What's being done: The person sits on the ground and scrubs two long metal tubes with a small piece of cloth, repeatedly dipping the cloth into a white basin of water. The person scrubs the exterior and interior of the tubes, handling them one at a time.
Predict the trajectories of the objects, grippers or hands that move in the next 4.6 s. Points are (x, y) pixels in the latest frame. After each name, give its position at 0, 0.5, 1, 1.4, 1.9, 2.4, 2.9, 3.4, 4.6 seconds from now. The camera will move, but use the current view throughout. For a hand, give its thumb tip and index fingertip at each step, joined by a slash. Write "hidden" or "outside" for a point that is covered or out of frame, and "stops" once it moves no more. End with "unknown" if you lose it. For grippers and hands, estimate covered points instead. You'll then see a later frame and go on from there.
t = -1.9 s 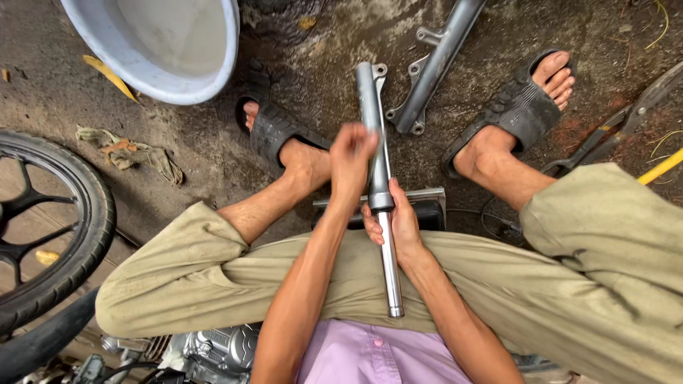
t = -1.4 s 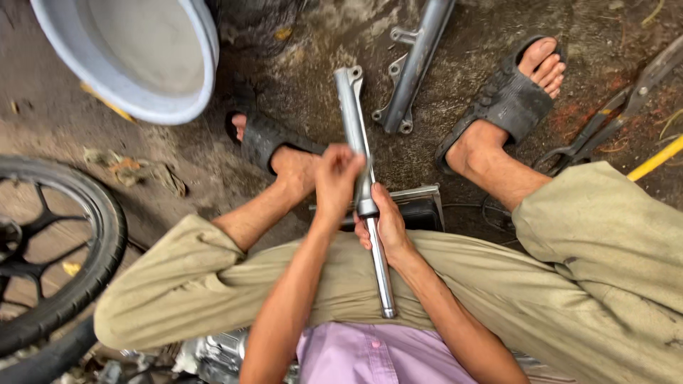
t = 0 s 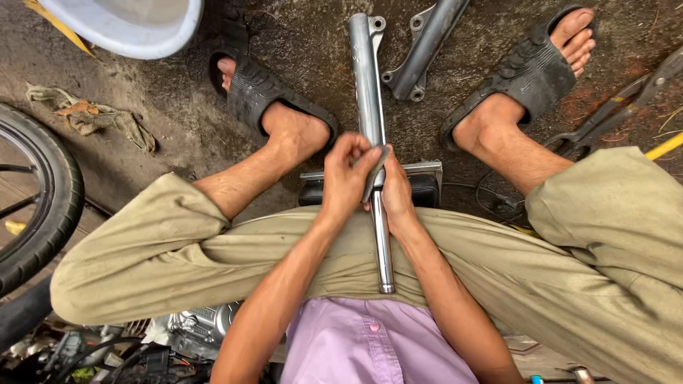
silver motorcycle fork tube: (374, 156) (377, 158) (375, 158) (379, 156) (405, 151) (376, 151) (374, 161) (372, 165) (377, 166)
small dark gray abrasive cloth: (376, 169) (378, 127) (371, 85) (371, 86) (403, 154) (378, 131) (371, 102) (368, 38) (362, 61)
left hand: (382, 150)/(371, 149) (385, 113)/(374, 112) (369, 65)/(364, 71) (372, 73)/(370, 76) (410, 143)/(403, 147) (381, 114)/(375, 116) (379, 89)/(366, 91) (366, 25)/(358, 26) (371, 53)/(360, 57)
right hand: (391, 147)/(368, 163) (393, 147)/(373, 156) (392, 143)/(374, 160) (393, 142)/(374, 158) (424, 140)/(402, 157) (390, 138)/(368, 154) (390, 143)/(373, 152) (390, 145)/(378, 132) (391, 147)/(389, 123)

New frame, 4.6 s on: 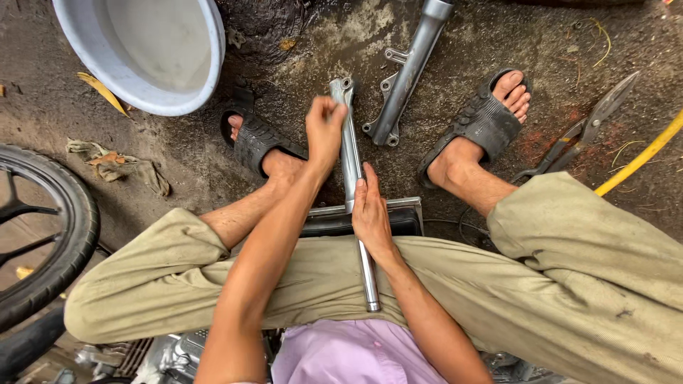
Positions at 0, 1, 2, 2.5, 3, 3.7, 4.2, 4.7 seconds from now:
silver motorcycle fork tube: (354, 196) (354, 196) (368, 196) (383, 210) (350, 201) (348, 200) (358, 197) (367, 213)
small dark gray abrasive cloth: (341, 113) (342, 113) (306, 99) (289, 92) (306, 118) (336, 163) (325, 171) (335, 163)
left hand: (348, 106)/(339, 110) (345, 105)/(335, 110) (351, 175)/(342, 168) (285, 59)/(275, 60) (147, 31)/(147, 24) (341, 171)/(349, 149) (324, 145)/(324, 141) unknown
right hand: (364, 179)/(364, 161) (362, 180)/(361, 165) (369, 176)/(364, 168) (354, 183)/(367, 163) (360, 156)/(350, 167) (348, 131)/(348, 130) (361, 126)/(348, 145) (344, 168)/(371, 140)

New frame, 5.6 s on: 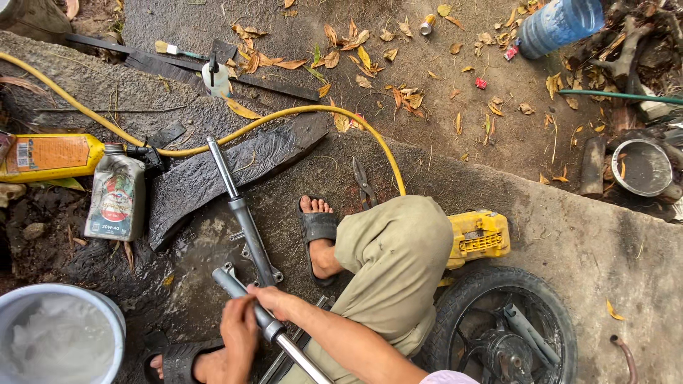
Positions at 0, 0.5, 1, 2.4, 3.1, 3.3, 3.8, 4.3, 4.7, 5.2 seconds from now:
silver motorcycle fork tube: (270, 325) (272, 333) (272, 333) (272, 333) (277, 323) (285, 321) (288, 317) (288, 320) (290, 324) (291, 326)
small dark gray abrasive cloth: (252, 305) (187, 292) (43, 371) (89, 373) (252, 308) (252, 289) (227, 274) (245, 290) (244, 290) (228, 275)
left hand: (251, 306)/(254, 298) (181, 289)/(180, 281) (38, 356)/(22, 354) (84, 373)/(94, 354) (251, 303)/(243, 304) (255, 282)/(248, 288) (224, 268)/(222, 275) (241, 282)/(240, 291) (241, 285)/(237, 294) (223, 271)/(221, 279)
right hand: (247, 287)/(246, 302) (329, 30)/(328, 32) (329, 117)/(334, 114) outside (259, 294)/(269, 282) (267, 301)/(269, 297) (272, 298)/(268, 300) (271, 299)/(268, 300) (274, 304)/(271, 302) (275, 307)/(271, 304)

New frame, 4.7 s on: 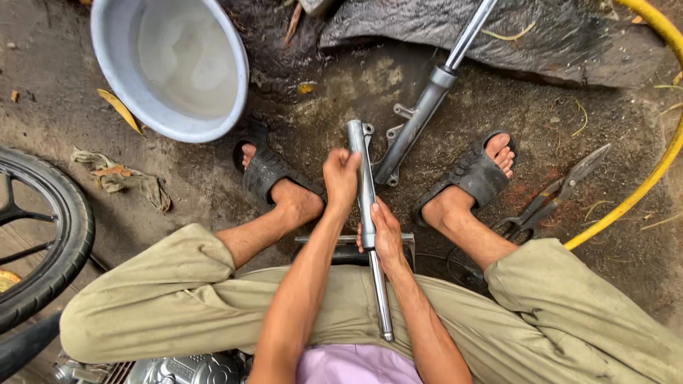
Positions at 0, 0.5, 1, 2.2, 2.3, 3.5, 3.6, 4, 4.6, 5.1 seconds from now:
silver motorcycle fork tube: (368, 229) (366, 231) (371, 228) (366, 206) (365, 208) (368, 226) stops
small dark gray abrasive cloth: (359, 162) (354, 130) (361, 173) (356, 127) (353, 127) (354, 142) (355, 141) (359, 156) (355, 144) (358, 154)
left hand: (359, 154)/(350, 160) (354, 122)/(345, 127) (360, 161)/(353, 169) (354, 119)/(346, 122) (352, 108)/(344, 115) (347, 130)/(345, 136) (347, 125)/(342, 131) (351, 139)/(344, 145) (347, 130)/(341, 137) (348, 137)/(343, 145)

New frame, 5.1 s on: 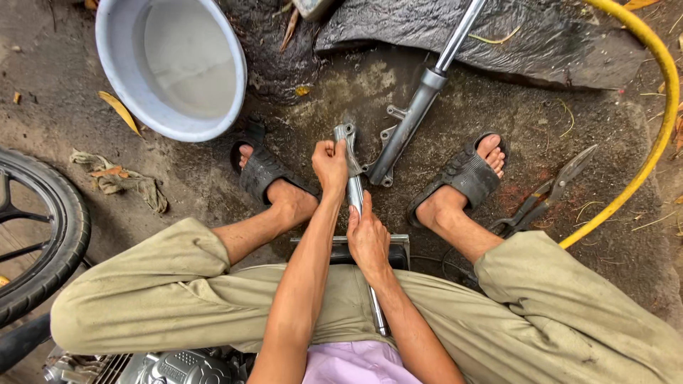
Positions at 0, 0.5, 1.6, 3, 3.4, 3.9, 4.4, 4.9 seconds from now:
small dark gray abrasive cloth: (350, 158) (346, 138) (344, 144) (348, 165) (347, 147) (357, 170) (354, 132) (348, 159)
left hand: (339, 142)/(335, 150) (341, 128)/(336, 134) (340, 130)/(332, 137) (344, 147)/(338, 153) (343, 133)/(337, 140) (356, 155)/(350, 161) (351, 113)/(345, 117) (345, 142)/(341, 149)
right hand: (353, 208)/(365, 194) (360, 206)/(364, 191) (356, 210)/(365, 195) (355, 204)/(360, 194) (360, 204)/(359, 194) (371, 203)/(361, 198) (374, 200)/(359, 211) (362, 197)/(355, 188)

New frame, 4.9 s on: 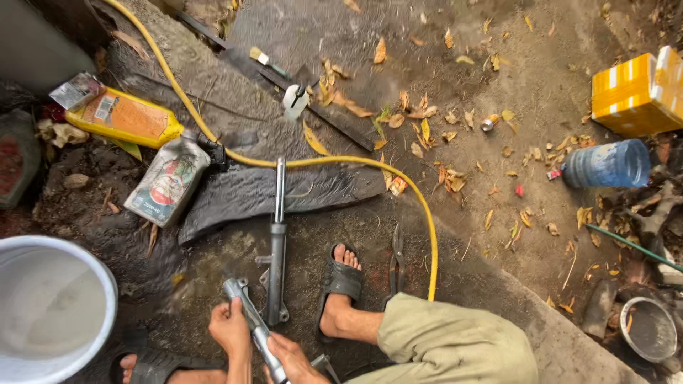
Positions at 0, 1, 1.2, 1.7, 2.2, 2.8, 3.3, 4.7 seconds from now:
silver motorcycle fork tube: (272, 363) (275, 371) (277, 373) (278, 372) (275, 381) stops
small dark gray abrasive cloth: (243, 314) (53, 338) (151, 344) (192, 339) (225, 336) (234, 314) (238, 322) (229, 311)
left hand: (235, 299)/(234, 308) (59, 321)/(57, 316) (159, 345)/(166, 335) (230, 296)/(231, 286) (226, 323)/(221, 317) (230, 303)/(226, 311) (236, 313)/(231, 323) (229, 299)/(224, 310)
right hand: (265, 339)/(258, 335) (251, 365)/(266, 337) (247, 353)/(263, 337) (252, 360)/(266, 335) (260, 352)/(255, 356) (261, 355)/(260, 354) (260, 359)/(260, 357) (258, 361)/(264, 353)

